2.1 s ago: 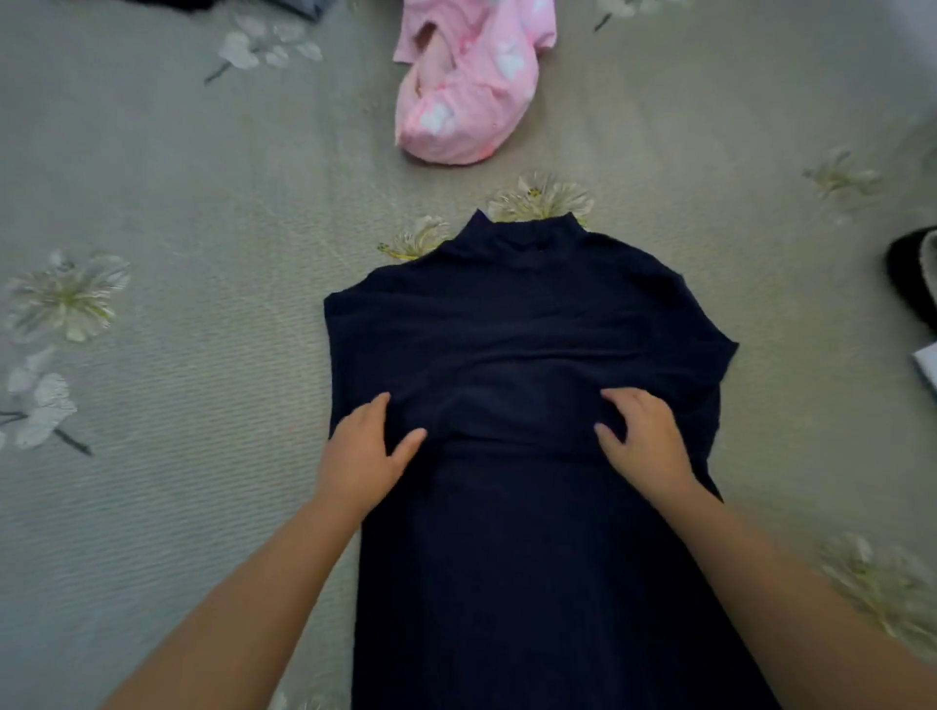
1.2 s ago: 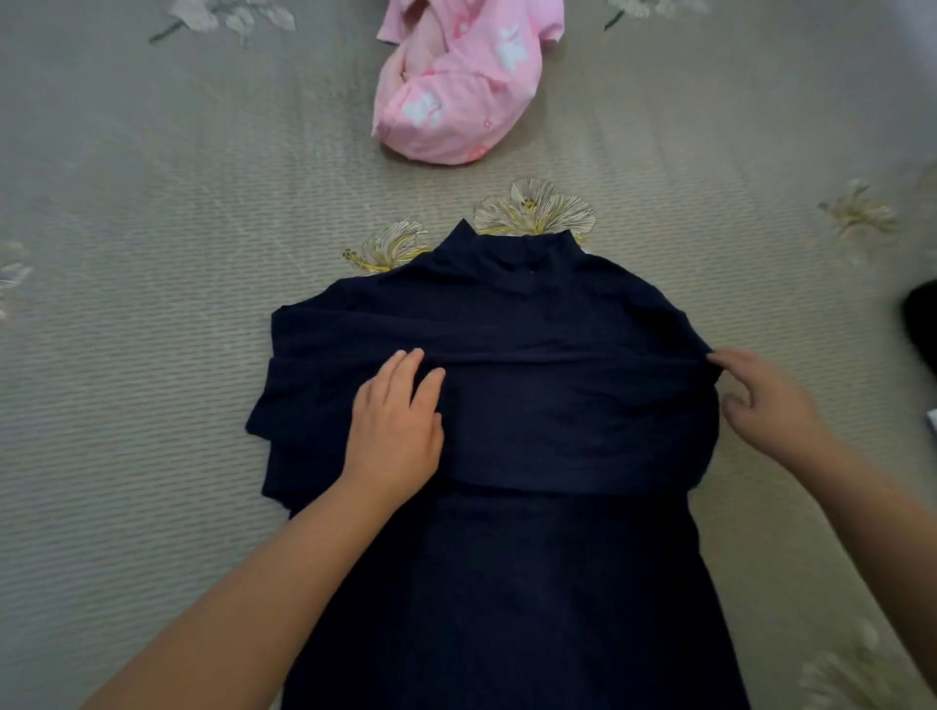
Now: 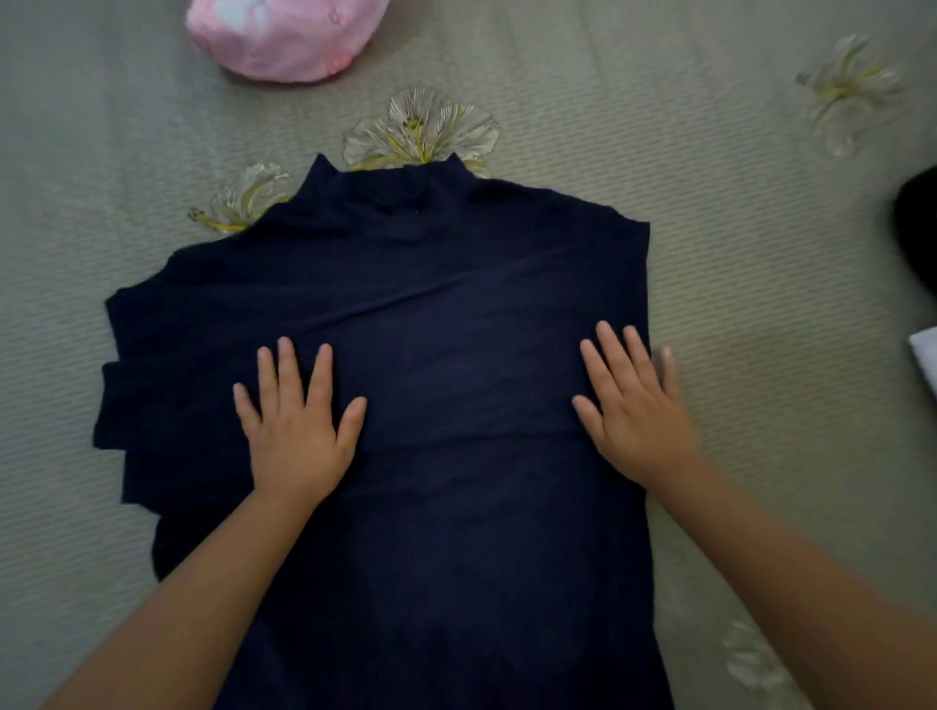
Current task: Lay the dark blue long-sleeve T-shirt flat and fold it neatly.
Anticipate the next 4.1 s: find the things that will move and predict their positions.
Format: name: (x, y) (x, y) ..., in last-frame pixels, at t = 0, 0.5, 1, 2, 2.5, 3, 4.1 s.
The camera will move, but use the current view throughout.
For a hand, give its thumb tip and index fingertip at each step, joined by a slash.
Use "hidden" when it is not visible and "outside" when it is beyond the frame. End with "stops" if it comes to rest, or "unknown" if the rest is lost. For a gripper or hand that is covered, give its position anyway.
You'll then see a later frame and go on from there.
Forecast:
dark blue long-sleeve T-shirt: (425, 490) (412, 511) (403, 552) (414, 633) outside outside (420, 531)
left hand: (360, 397)/(316, 341) (390, 532)/(354, 460) outside outside outside outside (166, 352)/(181, 338)
right hand: (579, 395)/(591, 352) (587, 419)/(607, 364) outside outside outside outside (638, 343)/(633, 339)

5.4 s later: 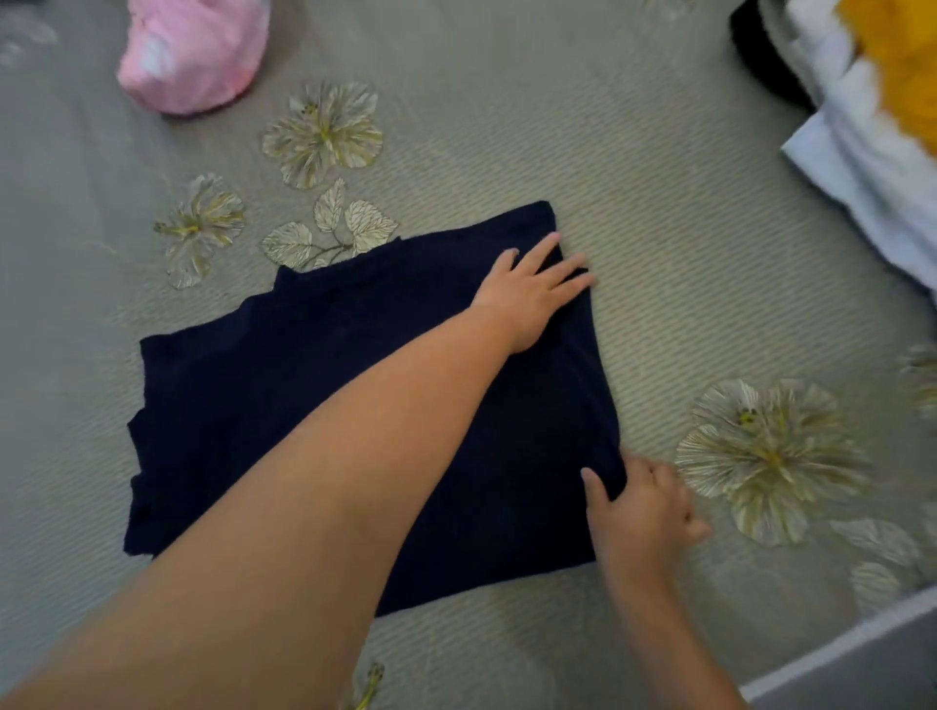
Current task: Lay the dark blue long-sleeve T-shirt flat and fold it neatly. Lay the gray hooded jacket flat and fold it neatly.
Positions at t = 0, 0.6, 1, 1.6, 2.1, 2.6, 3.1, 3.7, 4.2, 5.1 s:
dark blue long-sleeve T-shirt: (439, 395) (442, 451) (400, 483) (387, 483) (403, 468) (399, 452) (765, 452) outside outside outside
left hand: (535, 302)/(592, 259) (416, 231)/(437, 227) (232, 450)/(255, 442) (193, 493)/(214, 488) (260, 592)/(281, 532) (272, 503)/(298, 478) (663, 325)/(789, 245) outside (926, 121)/outside unknown
right hand: (589, 472)/(621, 462) (661, 425)/(659, 399) (410, 694)/(394, 649) (388, 708)/(387, 667) (322, 663)/(377, 578) (420, 705)/(409, 599) outside outside outside unknown

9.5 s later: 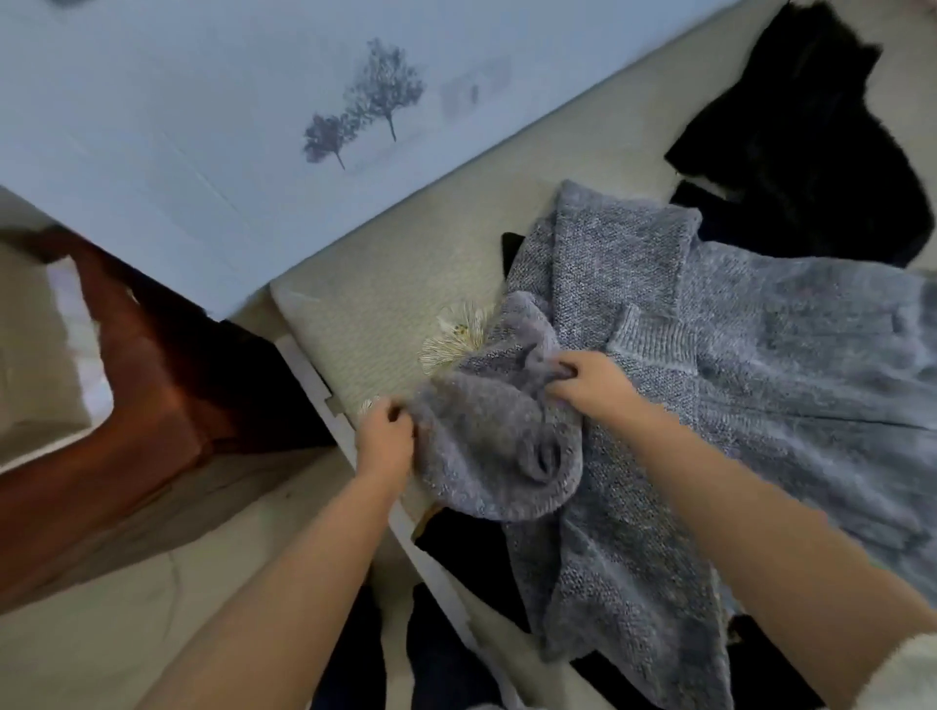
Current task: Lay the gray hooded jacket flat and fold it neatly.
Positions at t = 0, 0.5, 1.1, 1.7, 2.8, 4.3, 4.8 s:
gray hooded jacket: (703, 410) (633, 395) (747, 419) outside hidden outside outside
left hand: (395, 409)/(405, 396) (502, 435)/(489, 447) (556, 325)/(557, 361) unknown
right hand: (547, 378)/(536, 342) (545, 303)/(517, 264) (808, 197)/(793, 220) unknown

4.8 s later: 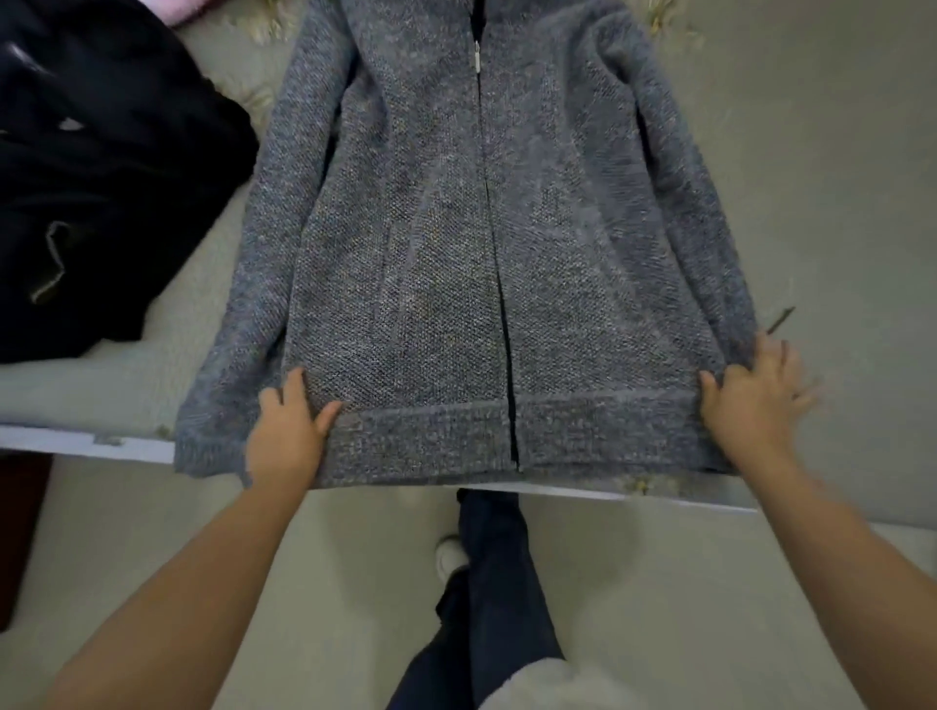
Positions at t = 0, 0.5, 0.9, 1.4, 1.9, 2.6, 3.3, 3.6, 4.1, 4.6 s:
gray hooded jacket: (490, 234) (507, 265) (510, 242) (502, 168) (496, 170) (499, 167) (482, 189) (461, 202) (385, 177) (491, 218)
left hand: (334, 400)/(296, 370) (397, 386)/(396, 346) (416, 157)/(406, 143) outside (436, 24)/(409, 47) outside (110, 93)/(102, 75) (191, 260)/(104, 236) outside (494, 25)/outside
right hand: (704, 383)/(730, 388) (635, 372)/(647, 330) (625, 138)/(630, 137) outside (503, 36)/(523, 43) outside (389, 196)/(396, 156) (362, 200)/(369, 161) (331, 222)/(335, 187) (596, 212)/(600, 189)

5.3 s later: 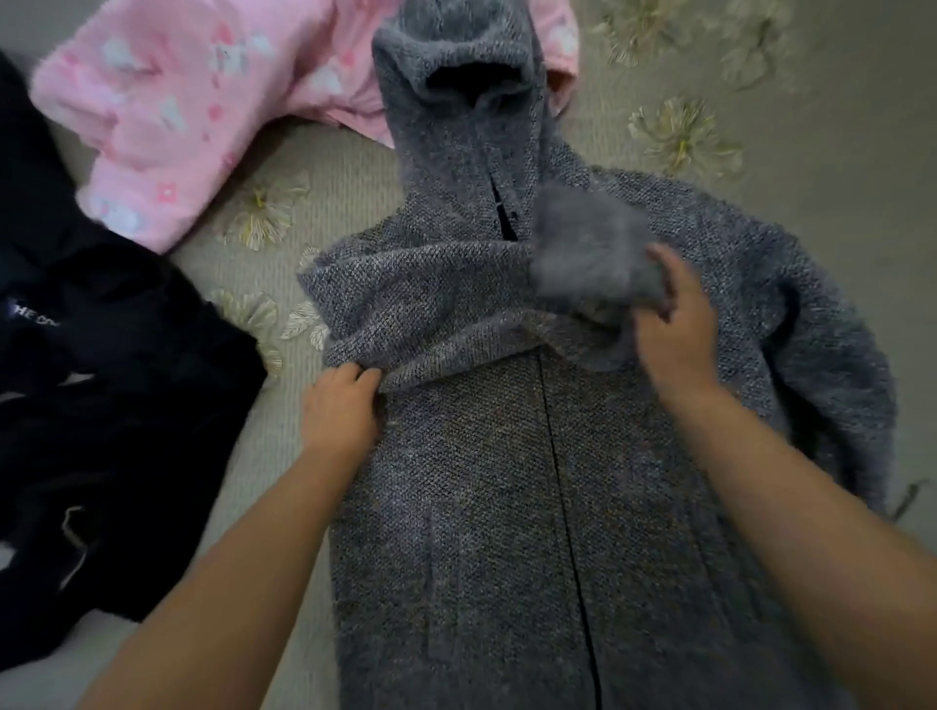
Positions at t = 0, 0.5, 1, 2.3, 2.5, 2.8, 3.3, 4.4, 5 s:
gray hooded jacket: (553, 447) (544, 410) (535, 397) (517, 387) (526, 405) (529, 417) (531, 406) (574, 422) (521, 411)
left hand: (363, 388)/(374, 362) (348, 270)/(343, 240) (327, 262)/(344, 260) (371, 390)/(384, 345) (375, 389)/(395, 342) (467, 375)/(457, 327) (654, 439)/(631, 388) (616, 392)/(574, 346) (398, 416)/(332, 375)
right hand: (630, 287)/(641, 244) (679, 267)/(681, 227) (692, 244)/(692, 250) (623, 216)/(631, 185) (611, 288)/(627, 252) (714, 335)/(724, 315) outside (930, 197)/(927, 153) (551, 348)/(535, 289)

